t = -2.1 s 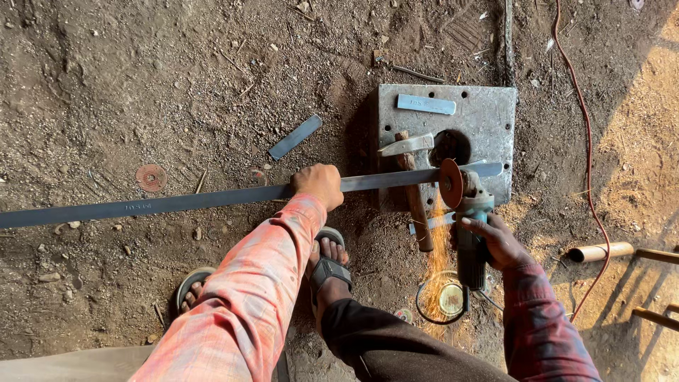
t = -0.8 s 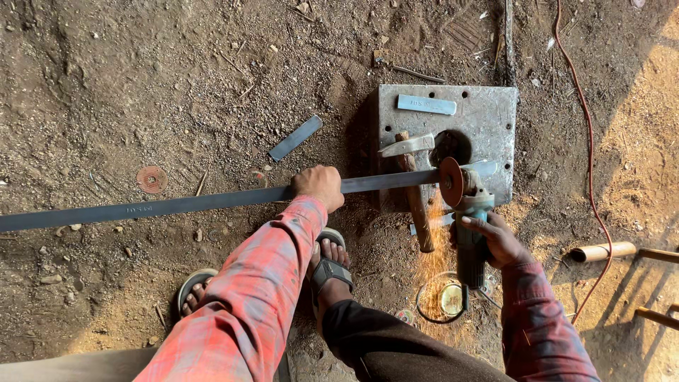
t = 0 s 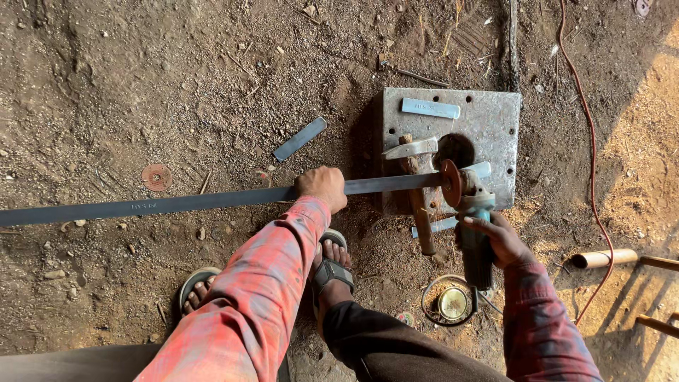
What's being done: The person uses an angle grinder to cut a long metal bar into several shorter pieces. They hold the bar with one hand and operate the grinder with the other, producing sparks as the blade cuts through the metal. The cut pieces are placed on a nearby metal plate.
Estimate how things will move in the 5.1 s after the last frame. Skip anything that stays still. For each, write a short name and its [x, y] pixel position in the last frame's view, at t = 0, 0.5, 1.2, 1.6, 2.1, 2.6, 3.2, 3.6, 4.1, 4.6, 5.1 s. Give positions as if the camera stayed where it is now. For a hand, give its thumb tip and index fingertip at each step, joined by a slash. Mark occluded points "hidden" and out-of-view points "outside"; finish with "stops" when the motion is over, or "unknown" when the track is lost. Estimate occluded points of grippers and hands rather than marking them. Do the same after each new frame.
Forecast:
teal angle grinder: [475, 221] [499, 223] [516, 202] [511, 203] [511, 202] [506, 200] [506, 199] [505, 194] [503, 196] [502, 201] [481, 223]
right hand: [470, 220]/[465, 215] [487, 236]/[490, 222] [505, 222]/[505, 207] [502, 222]/[501, 206] [501, 220]/[501, 203] [498, 217]/[495, 202] [500, 217]/[499, 201] [498, 213]/[497, 196] [498, 215]/[502, 197] [495, 221]/[492, 204] [470, 240]/[468, 222]

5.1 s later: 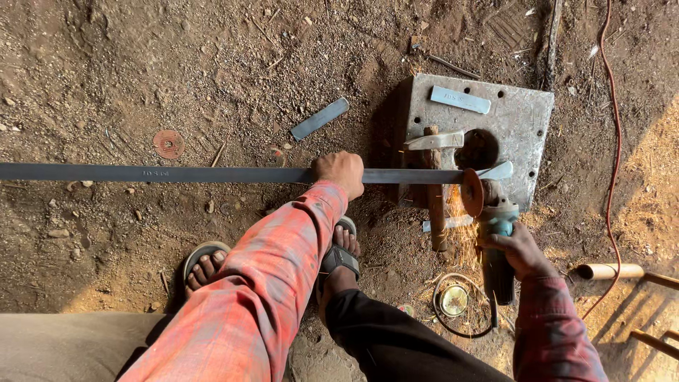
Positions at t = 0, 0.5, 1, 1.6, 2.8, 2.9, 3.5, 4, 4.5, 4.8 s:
teal angle grinder: [496, 226] [515, 203] [501, 208] [475, 233] [523, 182] [520, 181] [513, 177] [501, 223] [505, 220] [513, 188]
right hand: [484, 242]/[483, 224] [505, 223]/[506, 207] [489, 232]/[514, 210] [456, 246]/[487, 243] [527, 209]/[521, 194] [527, 207]/[523, 195] [520, 205]/[515, 190] [487, 230]/[488, 219] [494, 232]/[494, 220] [510, 211]/[513, 195]

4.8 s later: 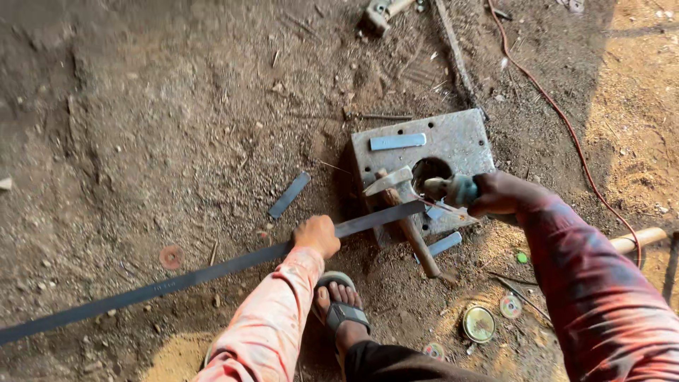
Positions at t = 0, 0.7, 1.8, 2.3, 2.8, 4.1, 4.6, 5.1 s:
long flat metal bar: [228, 267] [231, 260] hidden [271, 257] [235, 277] stops
teal angle grinder: [465, 192] [473, 235] [476, 276] [493, 277] [479, 268] [481, 248] [472, 255] [490, 220]
right hand: [470, 213]/[469, 198] [462, 247]/[483, 226] [463, 288]/[479, 279] [477, 280]/[492, 277] [465, 274]/[473, 268] [464, 259]/[490, 247] [460, 264]/[482, 250] [480, 237]/[493, 220]

